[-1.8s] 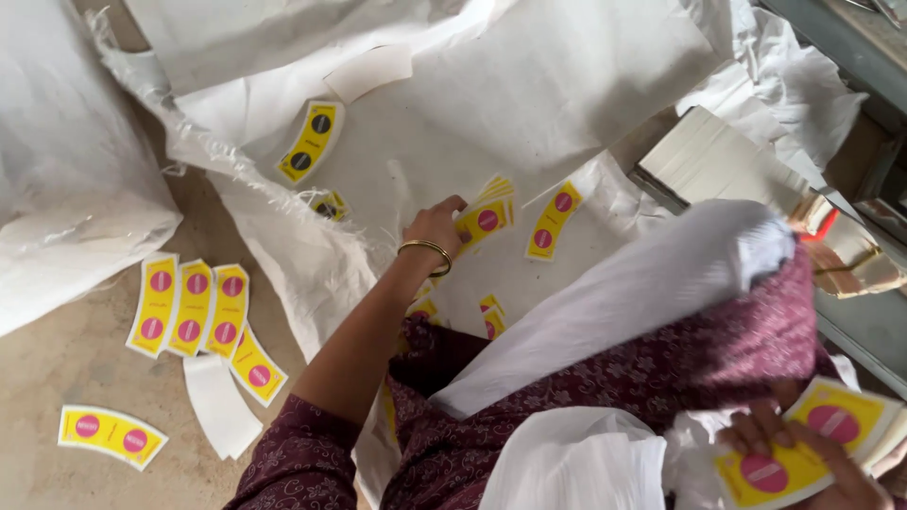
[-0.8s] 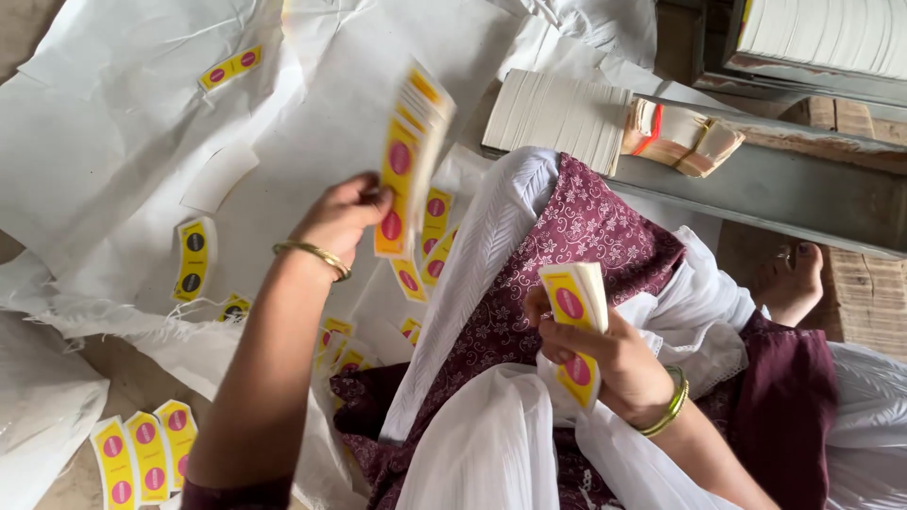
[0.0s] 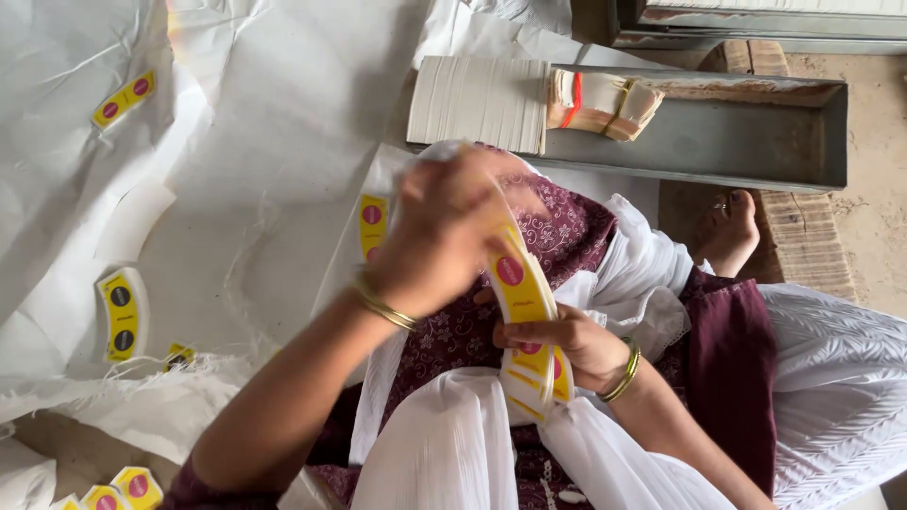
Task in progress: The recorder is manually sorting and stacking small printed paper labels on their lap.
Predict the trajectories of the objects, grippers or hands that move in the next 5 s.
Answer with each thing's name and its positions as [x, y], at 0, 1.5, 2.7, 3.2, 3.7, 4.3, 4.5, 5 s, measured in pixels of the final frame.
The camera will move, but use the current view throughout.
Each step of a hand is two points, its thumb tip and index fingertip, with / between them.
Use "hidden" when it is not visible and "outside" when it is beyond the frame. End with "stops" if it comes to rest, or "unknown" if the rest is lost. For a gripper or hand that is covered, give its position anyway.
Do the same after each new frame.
thick stack of yellow and pink labels: [546, 354] [540, 314] [548, 330] [514, 312] [518, 327] [481, 269] [439, 221] [435, 235]
fanned bunch of yellow and pink labels: [522, 305] [522, 296] [544, 330] [509, 312] [512, 327] hidden hidden hidden
left hand: [517, 227]/[535, 204] [520, 246]/[507, 225] [513, 258]/[522, 226] [523, 281]/[505, 230] [476, 261]/[483, 224] [466, 268]/[480, 256] [412, 229]/[404, 213] [411, 238]/[385, 208]
right hand: [509, 335]/[492, 307] [574, 272]/[511, 281] [549, 303]/[515, 306] [489, 337]/[485, 295] [494, 340]/[483, 316] [473, 282]/[478, 258] [512, 235]/[506, 216] [465, 240]/[459, 206]

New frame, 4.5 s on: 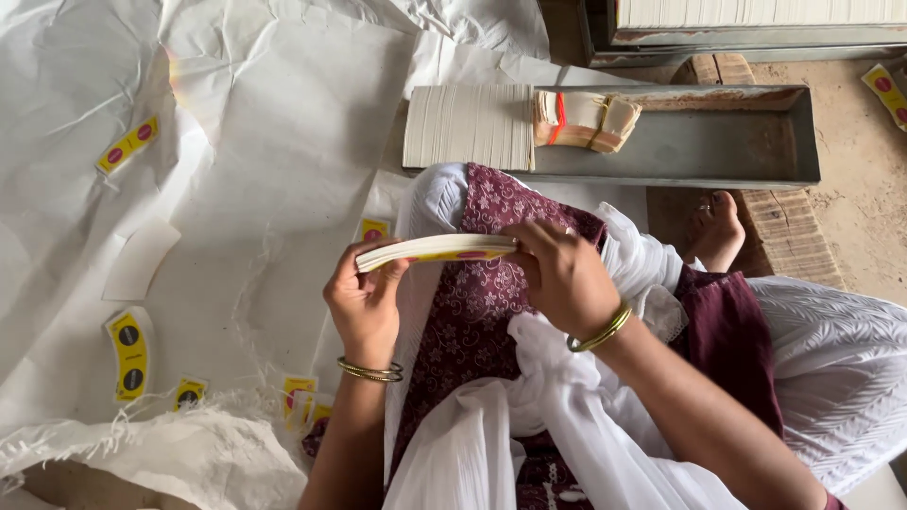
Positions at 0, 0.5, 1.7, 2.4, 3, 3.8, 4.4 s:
thick stack of yellow and pink labels: [437, 248] [434, 262] [627, 252] outside [905, 433] [878, 414] [895, 414]
left hand: [410, 257]/[402, 241] [411, 267]/[384, 240] [589, 240]/[623, 219] [853, 368]/outside [885, 472]/outside [749, 101]/[809, 36] [906, 406]/outside
right hand: [509, 256]/[501, 238] [464, 264]/[455, 232] [650, 280]/[655, 241] outside [871, 443]/[904, 426] [879, 434]/[898, 419] [867, 435]/[903, 413]

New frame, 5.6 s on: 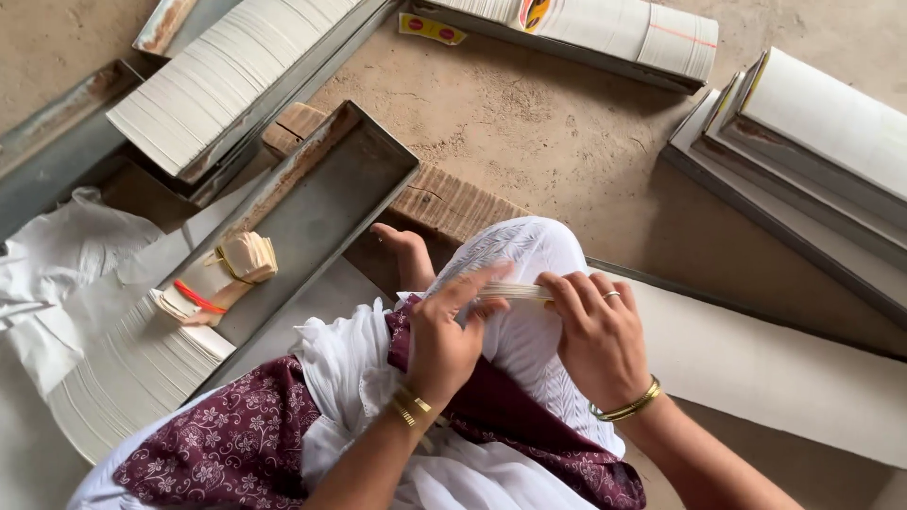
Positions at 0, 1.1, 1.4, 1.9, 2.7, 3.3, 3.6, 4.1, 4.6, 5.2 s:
thick stack of yellow and pink labels: [536, 293] [551, 292] [539, 302] [507, 315] outside [239, 404] [228, 345] [274, 256] [285, 483] [348, 485]
left hand: [519, 307]/[506, 255] [532, 333]/[499, 257] [523, 287]/[520, 256] [493, 333]/[490, 291] outside outside outside outside outside/[211, 502] outside
right hand: [559, 307]/[547, 279] [557, 305]/[550, 273] [558, 313]/[550, 285] [545, 317]/[549, 299] outside [358, 194]/[356, 188] [230, 364]/[220, 349] [250, 258]/[258, 269] [226, 433]/[213, 474] [327, 506]/[331, 494]

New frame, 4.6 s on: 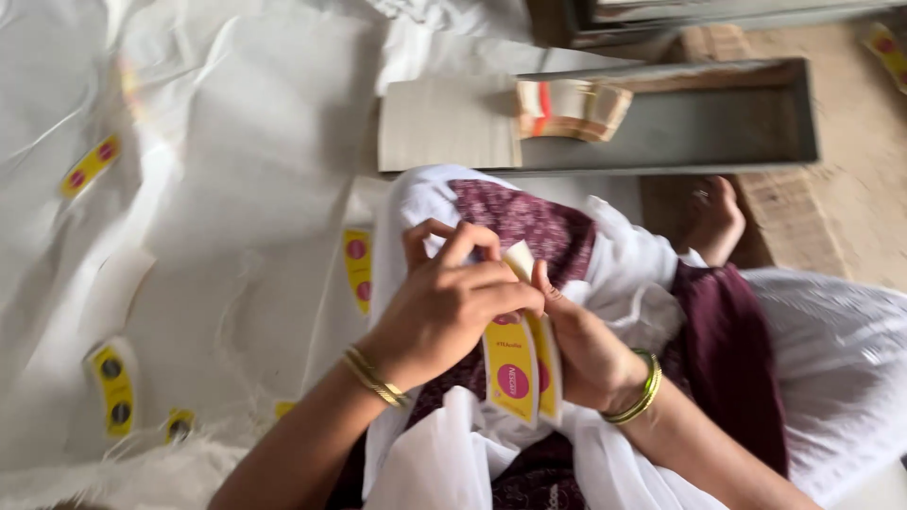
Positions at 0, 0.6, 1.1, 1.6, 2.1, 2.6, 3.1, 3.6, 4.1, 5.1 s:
thick stack of yellow and pink labels: [539, 333] [549, 375] [663, 178] [755, 125] [554, 348] [545, 378] [554, 367] [566, 364] [561, 366] [599, 330]
single yellow label with pink circles: [359, 269] [359, 269] [344, 263] [358, 244] [541, 334] hidden hidden hidden hidden hidden
small bunch of yellow and pink labels: [281, 437] [281, 437] [281, 437] [281, 437] [281, 437] [281, 437] [281, 437] [294, 414] [332, 428] [306, 308]
left hand: [512, 305]/[533, 301] [311, 241]/[309, 233] [367, 276]/[330, 242] [332, 238]/[335, 228] [497, 263]/[502, 232] [438, 307]/[430, 260] [280, 497]/[217, 455] [301, 420]/[250, 397] [329, 436]/[319, 437] [301, 289]/[299, 285]
right hand: [545, 261]/[485, 274] [527, 373]/[523, 366] [665, 152]/[673, 131] [640, 179]/[630, 164] [571, 310]/[505, 325] [518, 379]/[497, 355] [547, 346]/[528, 336] [551, 347]/[527, 328] [546, 348]/[524, 331] [584, 306]/[565, 291]

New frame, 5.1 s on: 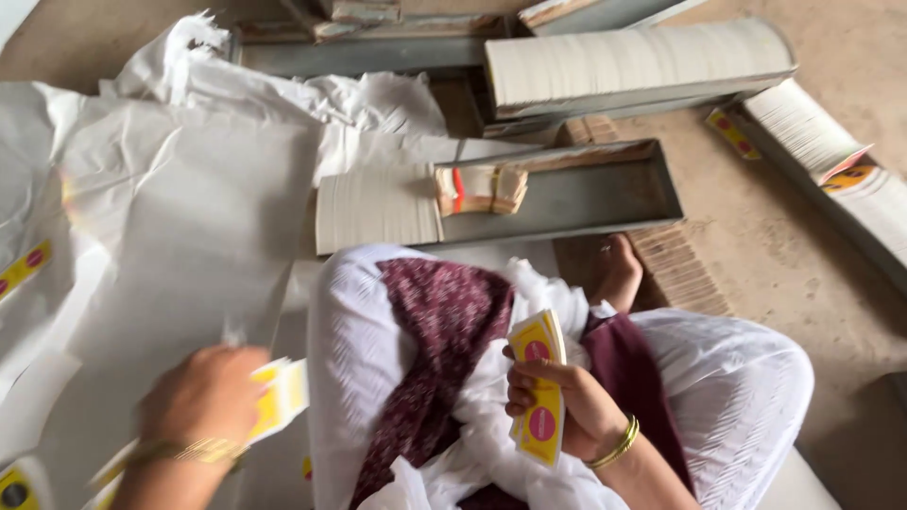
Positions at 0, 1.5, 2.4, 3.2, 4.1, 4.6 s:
thick stack of yellow and pink labels: [540, 385] [458, 404] [464, 407] [465, 413] [404, 377] [379, 354]
small bunch of yellow and pink labels: [262, 404] [416, 385] [427, 412] [431, 439] hidden hidden
left hand: [255, 384]/[253, 381] [434, 475]/[443, 459] [421, 381]/[400, 331] [402, 397]/[416, 372] [385, 386]/[379, 364] [372, 388]/[338, 346]
right hand: [521, 364]/[505, 353] [431, 400]/[420, 392] [430, 422]/[428, 401] [440, 422]/[426, 398] [418, 413]/[415, 376] [409, 361]/[391, 326]

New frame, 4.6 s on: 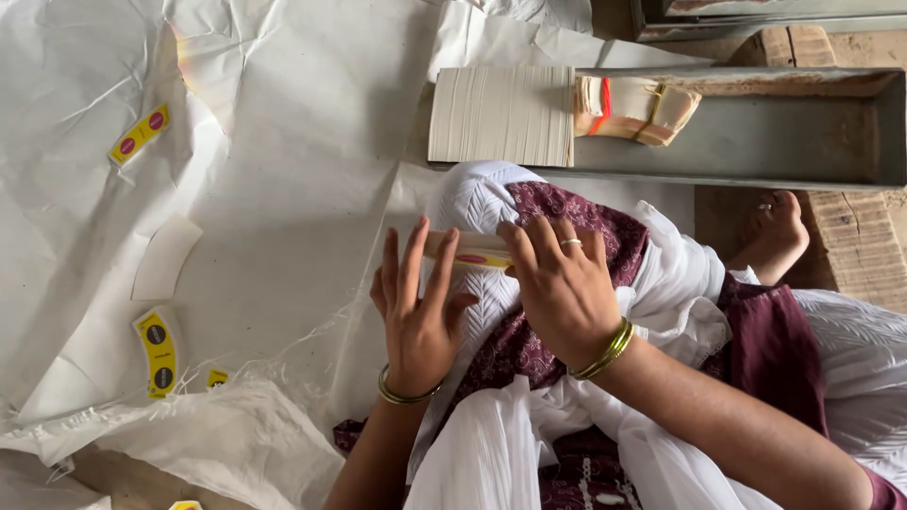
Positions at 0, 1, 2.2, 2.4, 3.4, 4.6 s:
thick stack of yellow and pink labels: [489, 252] [488, 254] [466, 251] [464, 253] [485, 255] [476, 247]
left hand: [474, 285]/[447, 234] [463, 235]/[464, 225] [437, 256]/[431, 231] [320, 255]/[344, 217] [444, 254]/[439, 250] [438, 250]/[401, 199]
right hand: [519, 266]/[509, 224] [504, 254]/[489, 228] [479, 254]/[468, 213] [481, 257]/[467, 221] [546, 239]/[546, 219] [486, 259]/[492, 231]

